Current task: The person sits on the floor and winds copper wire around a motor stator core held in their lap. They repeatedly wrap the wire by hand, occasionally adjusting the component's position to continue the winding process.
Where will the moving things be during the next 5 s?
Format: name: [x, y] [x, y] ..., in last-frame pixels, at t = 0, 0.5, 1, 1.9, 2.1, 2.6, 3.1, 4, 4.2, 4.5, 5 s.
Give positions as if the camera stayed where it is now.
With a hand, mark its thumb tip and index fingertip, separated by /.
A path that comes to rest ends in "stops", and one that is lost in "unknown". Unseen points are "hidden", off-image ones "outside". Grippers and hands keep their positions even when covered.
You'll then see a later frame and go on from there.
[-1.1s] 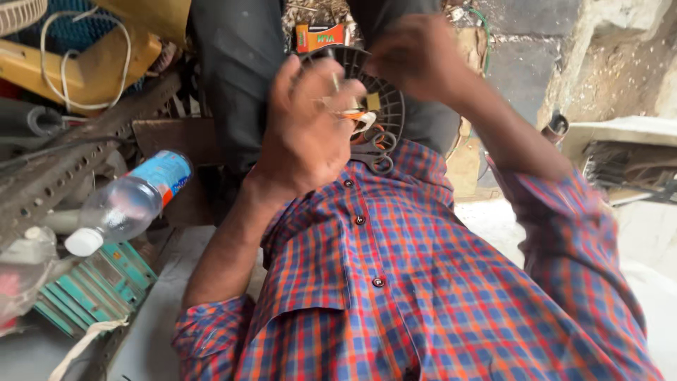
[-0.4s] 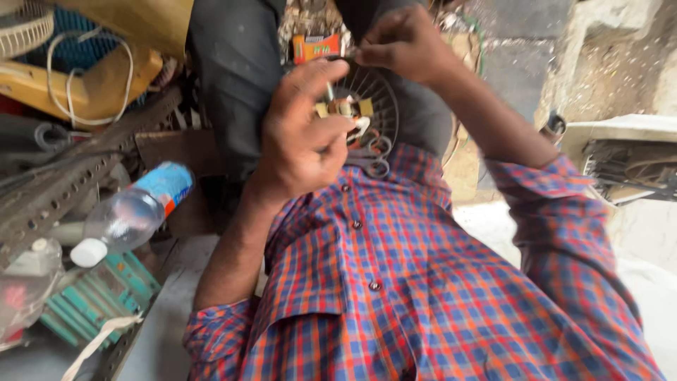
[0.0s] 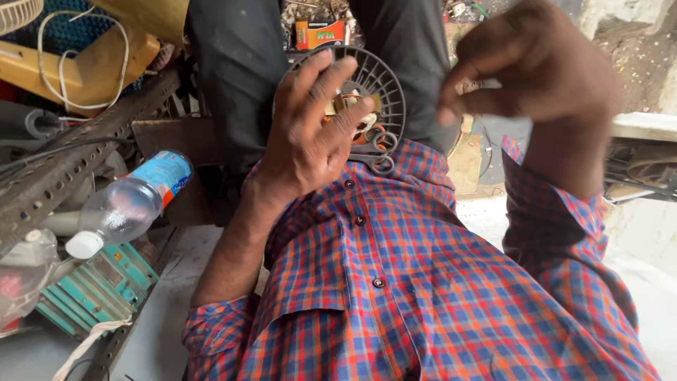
thin copper wire: [436, 114] [391, 64] [345, 116] [369, 74] [360, 44] [356, 66] [386, 86] [354, 36] [341, 101] [369, 57] [361, 94]
motor stator with shaft: [347, 110] [345, 110] [329, 108] [344, 111] [344, 112] [345, 109] [347, 106] [339, 110] [323, 107] [348, 101] [341, 114]
left hand: [347, 118]/[365, 99] [356, 131]/[353, 126] [348, 92]/[349, 82] [335, 129]/[333, 119] [347, 46]/[341, 45] [344, 115]/[343, 108] [339, 114]/[344, 110] [332, 45]/[330, 45] [352, 77]/[351, 66] [350, 129]/[349, 118] [316, 93]/[316, 89]
right hand: [453, 120]/[450, 106] [397, 64]/[403, 56] [358, 135]/[359, 132] [379, 85]/[379, 78] [368, 30]/[369, 28] [363, 62]/[367, 56] [396, 92]/[398, 88] [364, 12]/[358, 11] [360, 118]/[362, 106] [371, 55]/[379, 50] [377, 99]/[381, 99]

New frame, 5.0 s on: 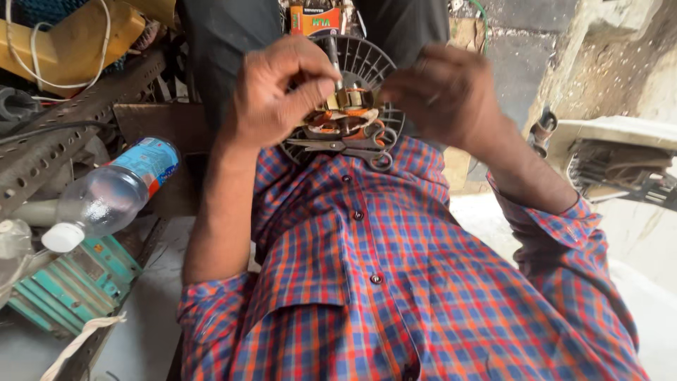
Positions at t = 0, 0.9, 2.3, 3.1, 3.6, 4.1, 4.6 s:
thin copper wire: [365, 91] [383, 127] [362, 143] [391, 52] [368, 123] [369, 43] [360, 138]
left hand: [318, 88]/[318, 84] [355, 116]/[356, 114] [348, 54]/[353, 41] [344, 127]/[341, 120] [333, 70]/[338, 65] [336, 64]/[335, 56] [315, 63]/[320, 55]
right hand: [381, 97]/[386, 97] [400, 142]/[397, 131] [382, 146]/[379, 138] [399, 55]/[403, 48] [388, 144]/[380, 137] [381, 7]/outside [384, 158]/[378, 152]

